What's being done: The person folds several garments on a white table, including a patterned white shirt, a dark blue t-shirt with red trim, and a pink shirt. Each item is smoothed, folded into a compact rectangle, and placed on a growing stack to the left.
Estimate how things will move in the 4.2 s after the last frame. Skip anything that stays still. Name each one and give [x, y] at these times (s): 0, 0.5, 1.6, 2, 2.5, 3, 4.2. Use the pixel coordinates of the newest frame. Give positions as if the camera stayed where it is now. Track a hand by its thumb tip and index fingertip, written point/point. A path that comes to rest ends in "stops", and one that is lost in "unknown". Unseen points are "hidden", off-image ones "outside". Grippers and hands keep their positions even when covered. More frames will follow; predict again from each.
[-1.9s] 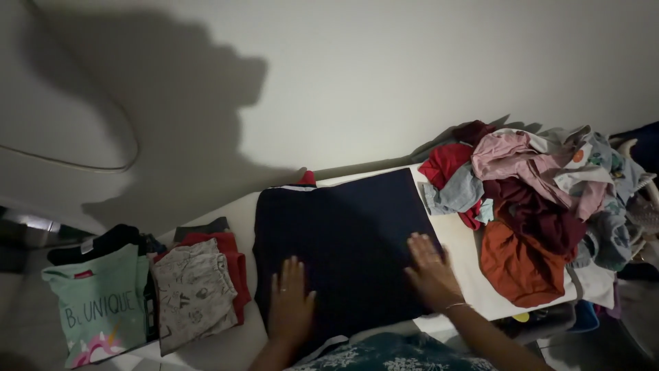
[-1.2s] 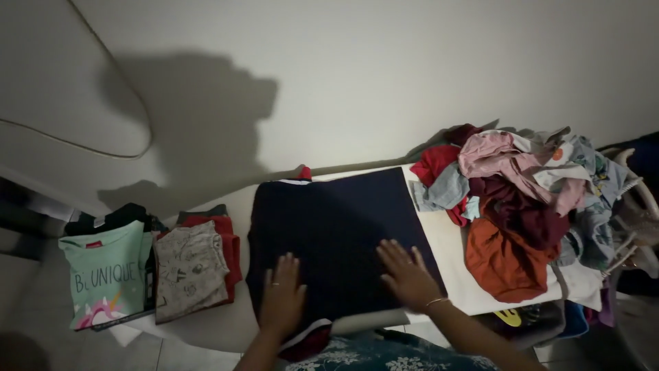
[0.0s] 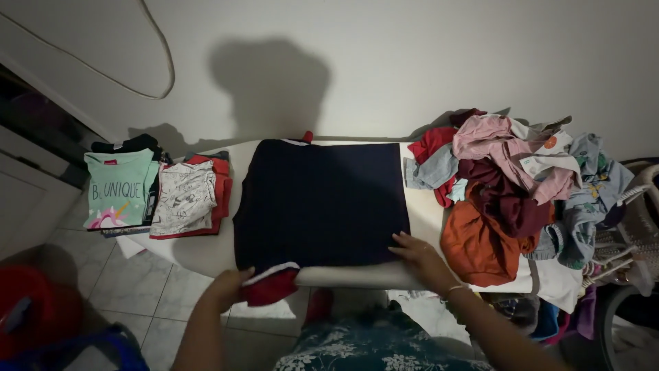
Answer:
navy t-shirt with red trim: [321, 208] [324, 192] [326, 197] [323, 194] stops
left hand: [252, 266]/[253, 275] [252, 205]/[260, 204] [253, 216]/[252, 198] [303, 226]/[286, 206] [268, 228]/[246, 210] [270, 193]/[258, 183] [285, 201]/[270, 182]
right hand: [407, 259]/[392, 247] [400, 212]/[402, 209] [401, 221]/[411, 220] [339, 240]/[331, 218] [385, 241]/[391, 216] [319, 200]/[314, 187] [318, 220]/[312, 196]

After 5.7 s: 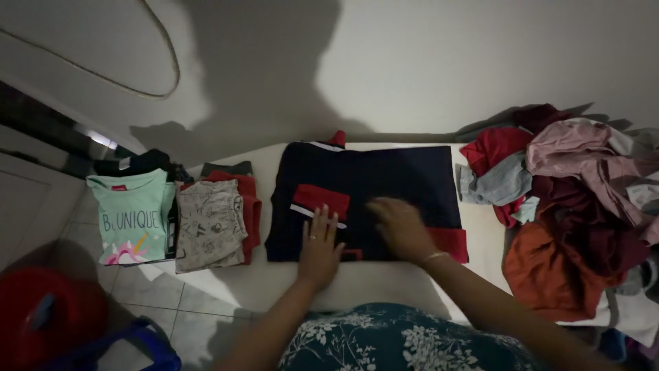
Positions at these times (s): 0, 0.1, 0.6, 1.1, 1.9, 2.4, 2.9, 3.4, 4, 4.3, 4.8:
left hand: [342, 245]/[334, 213] [344, 245]/[332, 211] [315, 232]/[297, 213] [301, 214]/[329, 233] [294, 224]/[287, 214] [286, 235]/[284, 241] [288, 242]/[288, 245] [291, 243]/[290, 247] [290, 233]/[281, 233] [295, 218]/[290, 206] [292, 221]/[294, 217]
right hand: [379, 228]/[371, 205] [351, 234]/[339, 209] [347, 212]/[347, 191] [339, 215]/[336, 199] [390, 233]/[384, 217] [387, 238]/[383, 224] [344, 243]/[335, 228] [296, 224]/[301, 217] [311, 235]/[308, 221] [338, 242]/[330, 234] [330, 231]/[330, 228]

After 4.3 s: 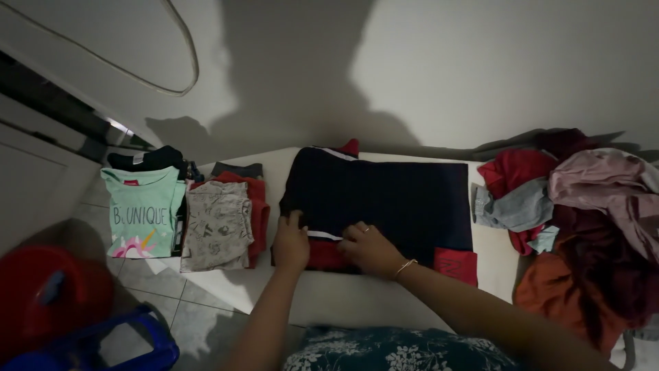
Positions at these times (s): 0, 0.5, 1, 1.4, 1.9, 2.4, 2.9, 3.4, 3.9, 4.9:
navy t-shirt with red trim: [377, 214] [381, 217] [378, 218] [380, 215] [377, 219] [377, 219] [377, 219] [385, 222] [379, 225] [381, 238]
left hand: [304, 228]/[300, 215] [301, 230]/[303, 227] [303, 233]/[304, 224] [302, 229]/[300, 218] [353, 253]/[342, 219] [335, 231]/[316, 207] [343, 184]/[322, 160] [311, 152]/[297, 151] [315, 155]/[311, 153] [302, 215]/[300, 190]
right hand: [346, 257]/[338, 248] [338, 245]/[339, 241] [420, 261]/[418, 245] [440, 253]/[442, 246] [395, 270]/[392, 241] [447, 251]/[454, 230] [411, 204]/[414, 175] [444, 178]/[443, 161] [450, 185]/[450, 180] [467, 243]/[455, 235]

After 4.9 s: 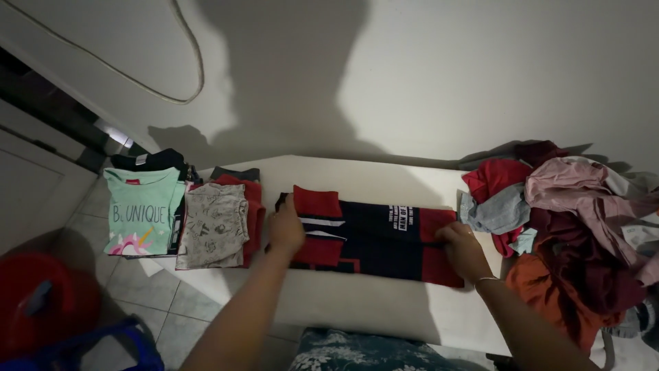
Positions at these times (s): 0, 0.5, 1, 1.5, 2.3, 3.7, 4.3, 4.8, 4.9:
navy t-shirt with red trim: [369, 240] [369, 240] [368, 237] [368, 236] [368, 236] [348, 227] [322, 232] [317, 236] [317, 236]
left hand: [293, 218]/[291, 194] [295, 222]/[300, 207] [291, 223]/[298, 199] [344, 229]/[341, 205] [386, 244]/[380, 213] [389, 211]/[386, 210] [290, 215]/[284, 210] [342, 236]/[345, 210] [338, 234]/[336, 209]
right hand: [450, 246]/[438, 238] [433, 240]/[435, 233] [338, 228]/[336, 217] [380, 234]/[385, 210] [429, 244]/[441, 216] [376, 235]/[380, 214] [379, 245]/[377, 236] [343, 242]/[341, 212] [342, 243]/[343, 212]

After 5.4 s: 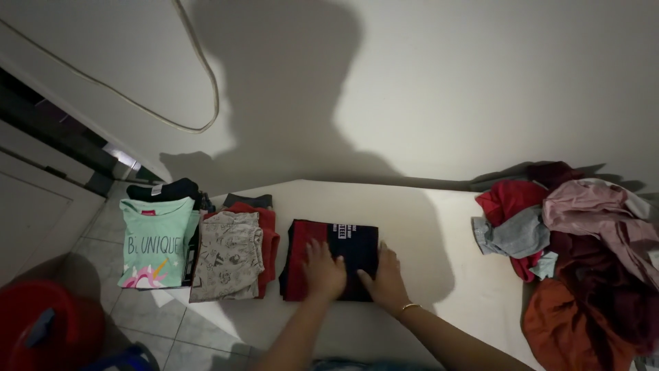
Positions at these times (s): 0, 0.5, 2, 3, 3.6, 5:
navy t-shirt with red trim: [332, 261] [379, 228] [396, 253] [396, 253] [390, 247] [375, 241]
left hand: [340, 258]/[321, 241] [376, 220]/[381, 224] [371, 296]/[362, 232] [378, 307]/[359, 233] [374, 275]/[349, 241] [300, 228]/[338, 235]
right hand: [362, 274]/[384, 242] [375, 259]/[382, 215] [359, 264]/[355, 237] [392, 245]/[400, 217] [414, 259]/[414, 231] [391, 254]/[391, 253]

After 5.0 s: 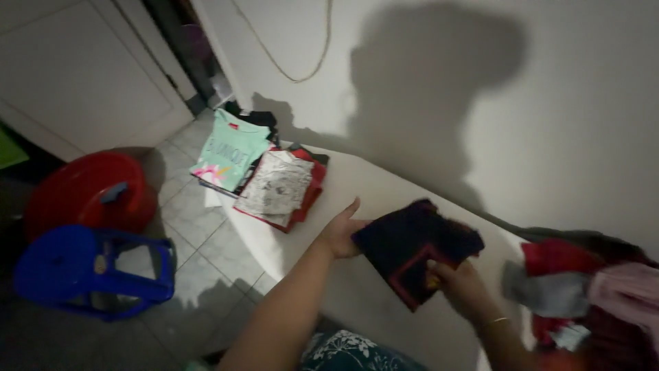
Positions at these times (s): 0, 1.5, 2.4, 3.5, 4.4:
navy t-shirt with red trim: [417, 250] [276, 172] hidden hidden [250, 155]
pink shirt: [626, 301] [626, 301] [626, 301] [625, 359] [425, 275]
maroon garment: [613, 348] [613, 348] [613, 348] hidden outside
left hand: [360, 202]/[390, 225] [253, 164]/[236, 145] [474, 308]/[482, 281] [646, 354]/[654, 355] [356, 244]/[347, 243]
right hand: [430, 266]/[429, 267] [291, 181]/[302, 170] outside outside outside

